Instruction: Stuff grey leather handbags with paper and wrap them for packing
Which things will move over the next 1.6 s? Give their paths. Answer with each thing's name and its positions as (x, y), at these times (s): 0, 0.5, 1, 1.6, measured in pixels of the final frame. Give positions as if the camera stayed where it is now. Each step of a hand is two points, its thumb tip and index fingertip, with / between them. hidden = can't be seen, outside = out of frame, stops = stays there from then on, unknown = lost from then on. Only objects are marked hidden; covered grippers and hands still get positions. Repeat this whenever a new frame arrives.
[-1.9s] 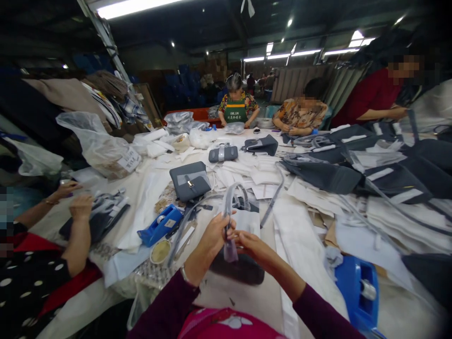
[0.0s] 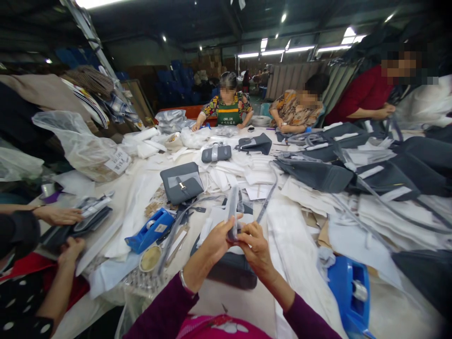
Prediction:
grey handbag strap in translucent sleeve: (234, 215) (233, 211) (235, 207) (237, 203)
left hand: (236, 217)/(243, 218) (236, 212)/(244, 213) (239, 211)/(241, 211) (240, 200)/(244, 203)
right hand: (237, 238)/(234, 242) (238, 232)/(234, 238) (233, 231)/(232, 227) (238, 218)/(234, 216)

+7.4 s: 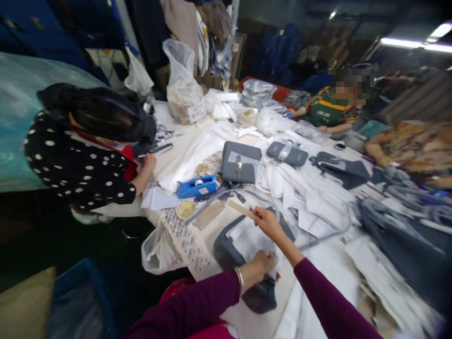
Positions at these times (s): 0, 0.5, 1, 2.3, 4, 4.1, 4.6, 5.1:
grey handbag strap in translucent sleeve: (272, 262) (276, 261) (280, 261) (279, 263) (279, 265) (281, 265) (285, 259) (288, 261)
tan paper strip: (242, 209) (297, 275) (287, 265) hidden hidden hidden hidden hidden
small white foam wrap: (273, 261) (278, 256) (283, 257) (280, 267) (279, 266) (280, 268) (288, 258) (292, 259)
right hand: (255, 217)/(253, 219) (313, 287)/(320, 295) (288, 264)/(290, 268) (282, 253)/(280, 258) (294, 261)/(278, 257) (296, 262)/(279, 256) outside/(402, 335) outside

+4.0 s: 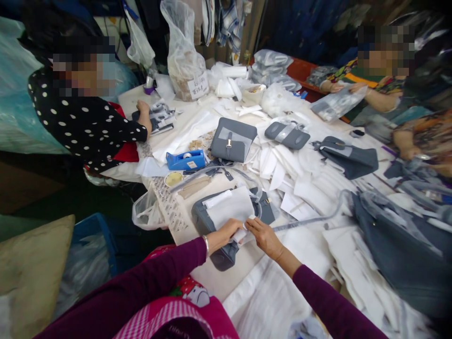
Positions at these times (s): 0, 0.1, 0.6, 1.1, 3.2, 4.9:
grey handbag strap in translucent sleeve: (242, 234) (243, 234) (247, 229) (250, 230) (251, 224) (243, 223)
small white foam wrap: (242, 234) (242, 236) (251, 228) (253, 229) (253, 223) (249, 222)
left hand: (247, 229)/(243, 232) (247, 230)/(245, 233) (253, 231)/(249, 233) (254, 235)/(252, 233) (249, 229)/(248, 227) (197, 171)/(199, 166)
right hand: (256, 232)/(242, 227) (258, 233)/(243, 226) (336, 316)/(338, 303) outside (256, 238)/(258, 231) unknown

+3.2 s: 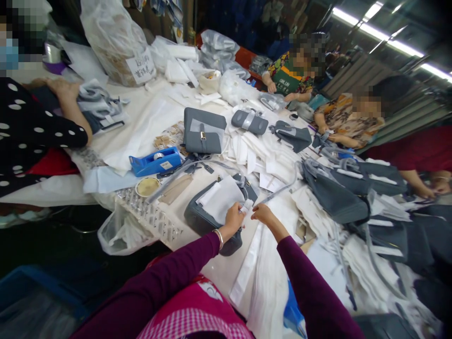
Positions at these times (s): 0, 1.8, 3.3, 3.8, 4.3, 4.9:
grey handbag strap in translucent sleeve: (189, 165) (189, 165) (203, 133) (234, 110) (226, 156) (211, 184)
left hand: (245, 213)/(244, 211) (178, 172)/(178, 166) (167, 126)/(170, 129) (207, 44)/(214, 52) (196, 145)/(197, 149) (196, 190)/(193, 202)

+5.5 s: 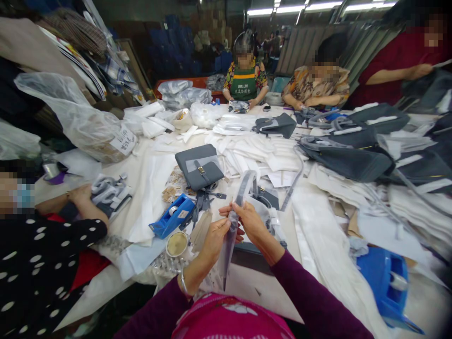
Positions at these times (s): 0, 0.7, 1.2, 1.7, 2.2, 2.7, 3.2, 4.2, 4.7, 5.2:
grey handbag strap in translucent sleeve: (233, 218) (233, 223) (245, 201) (249, 193) (244, 193) (249, 188) (253, 184) (255, 192) stops
right hand: (232, 203)/(225, 211) (255, 176)/(251, 175) (243, 240)/(235, 239) (263, 221)/(256, 231) (254, 208)/(247, 211) (257, 201)/(253, 199) (255, 204)/(255, 209) unknown

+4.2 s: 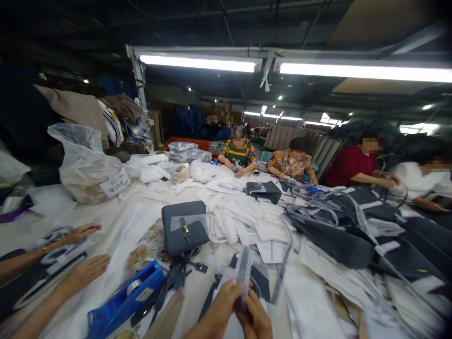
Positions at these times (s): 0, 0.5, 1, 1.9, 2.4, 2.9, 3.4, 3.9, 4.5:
grey handbag strap in translucent sleeve: (244, 275) (241, 282) (242, 277) (241, 276) (241, 284) (242, 286) (240, 296) (235, 295) (240, 292)
left hand: (246, 284)/(250, 284) (241, 285)/(247, 294) (241, 283)/(246, 288) (239, 278)/(245, 280) (242, 287)/(245, 289) (243, 282)/(247, 289) (244, 285)/(246, 294) (242, 278)/(244, 285) (243, 278)/(243, 290)

